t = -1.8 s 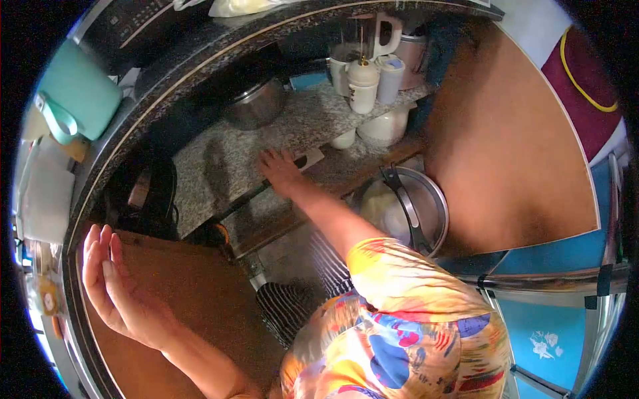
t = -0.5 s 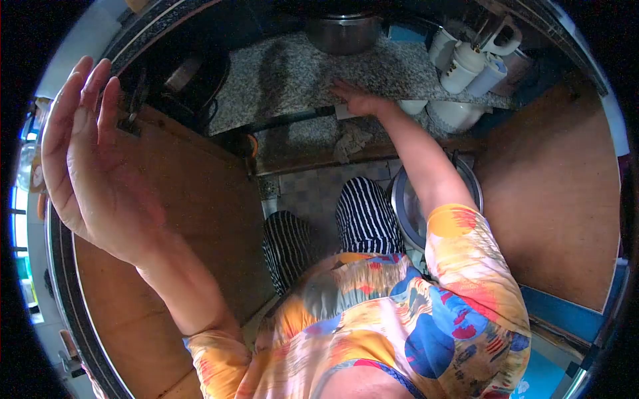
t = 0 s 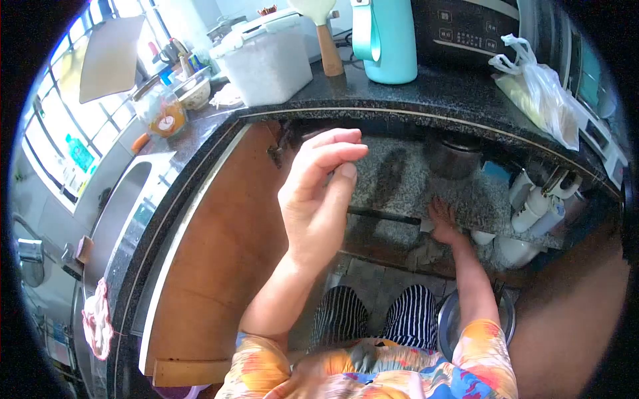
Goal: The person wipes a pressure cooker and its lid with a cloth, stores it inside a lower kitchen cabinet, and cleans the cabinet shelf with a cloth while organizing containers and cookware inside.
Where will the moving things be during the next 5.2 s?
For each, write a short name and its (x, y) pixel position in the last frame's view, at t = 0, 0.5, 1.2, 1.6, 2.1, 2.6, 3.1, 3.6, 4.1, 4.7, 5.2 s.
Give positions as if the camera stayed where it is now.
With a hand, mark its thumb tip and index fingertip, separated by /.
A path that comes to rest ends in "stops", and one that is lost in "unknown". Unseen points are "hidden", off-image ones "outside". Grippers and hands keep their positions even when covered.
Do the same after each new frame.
left hand: (346, 165)/(359, 151) (265, 102)/(203, 84) (121, 50)/(95, 71) (136, 77)/(114, 84) (126, 71)/(101, 97) (131, 24)/(99, 19) (387, 233)/(381, 222) (320, 101)/(319, 107) (319, 104)/(310, 107) (310, 118)/(299, 119) (334, 133)/(324, 131)
right hand: (433, 232)/(429, 204) (428, 237)/(428, 203) (432, 236)/(431, 207) (431, 236)/(431, 204) (431, 239)/(431, 206) (434, 231)/(431, 204) (431, 222)/(429, 196) (434, 217)/(430, 195) (434, 215)/(430, 195) stops

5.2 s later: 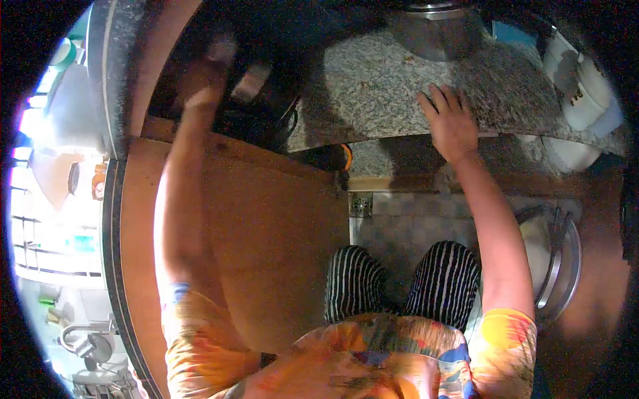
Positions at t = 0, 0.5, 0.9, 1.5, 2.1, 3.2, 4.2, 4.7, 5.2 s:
clear tub of brown paper liners: (218, 55) (308, 96) (333, 84) (345, 82) (345, 79) (345, 79) (345, 79) (340, 77) (332, 79)
clear plastic lid with label: hidden (370, 90) (389, 92) (356, 117) stops
left hand: (235, 82)/(222, 87) (354, 137)/(350, 116) (375, 140)/(377, 107) (379, 149)/(370, 108) (299, 135)/(286, 127) (334, 150)/(319, 130) (328, 157)/(326, 153) stops
right hand: (439, 116)/(423, 93) (439, 116)/(425, 94) (433, 115)/(426, 95) (437, 116)/(425, 95) (437, 114)/(427, 95) (445, 116)/(433, 93) (448, 130)/(435, 98) (390, 76)/(414, 61) (365, 76)/(406, 50)

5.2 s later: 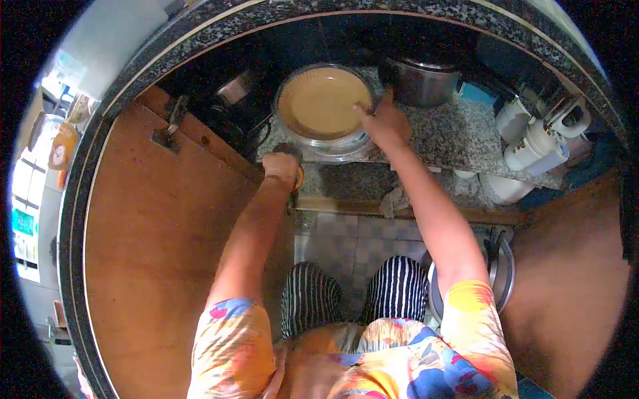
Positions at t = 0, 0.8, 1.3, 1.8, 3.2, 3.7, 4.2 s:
clear tub of brown paper liners: (323, 103) (331, 58) (330, 108) (332, 109) (405, 37) (432, 32) (446, 30)
clear plastic lid with label: (338, 147) (338, 147) (338, 147) (332, 152) (406, 50) hidden hidden
right hand: (352, 107)/(388, 93) (382, 72)/(390, 61) (369, 105)/(391, 97) (379, 129)/(374, 134) (448, 28)/(432, 35) (450, 5)/(447, 6) (405, 32)/(408, 23)

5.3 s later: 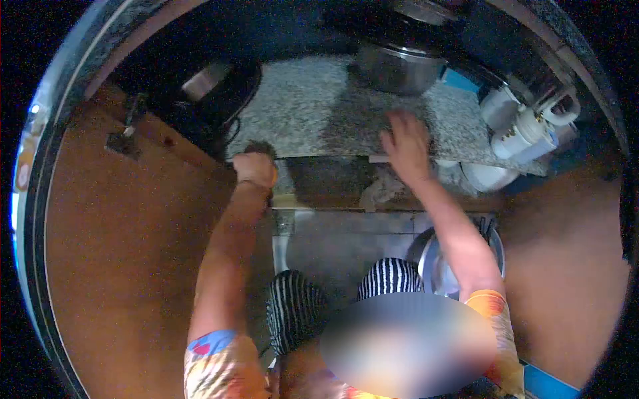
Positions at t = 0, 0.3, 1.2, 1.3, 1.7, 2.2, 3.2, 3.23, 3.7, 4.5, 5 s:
wide steel pan: (205, 80) (205, 80) (205, 80) (205, 80) (205, 80) (205, 80) (205, 80) (205, 80) (205, 80) (215, 70) (203, 82)
left hand: (264, 167)/(263, 168) (260, 162)/(256, 149) (307, 277)/(307, 268) (306, 271)/(304, 258) (303, 213)/(299, 197) (212, 113)/(221, 109) (271, 163)/(258, 158) (271, 163)/(258, 159) (269, 153)/(265, 142) (269, 155)/(266, 147) (263, 163)/(261, 162)
right hand: (384, 138)/(389, 123) (385, 137)/(394, 116) (388, 140)/(395, 119) (388, 139)/(395, 119) (384, 129)/(395, 115) (385, 125)/(397, 113) (371, 123)/(382, 107) (362, 122)/(373, 105) (170, 97)/(184, 94) (177, 81)/(183, 92) (233, 41)/(238, 58)

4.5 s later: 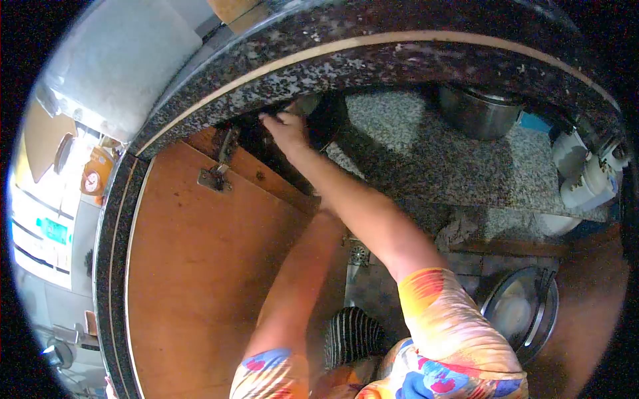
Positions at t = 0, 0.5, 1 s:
wide steel pan: (300, 106) (291, 122) (379, 129)
left hand: (354, 193)/(351, 184) (348, 201)/(346, 198) (356, 201)/(348, 202)
right hand: (263, 117)/(269, 127) (320, 86)/(327, 104) (466, 113)/(466, 140)

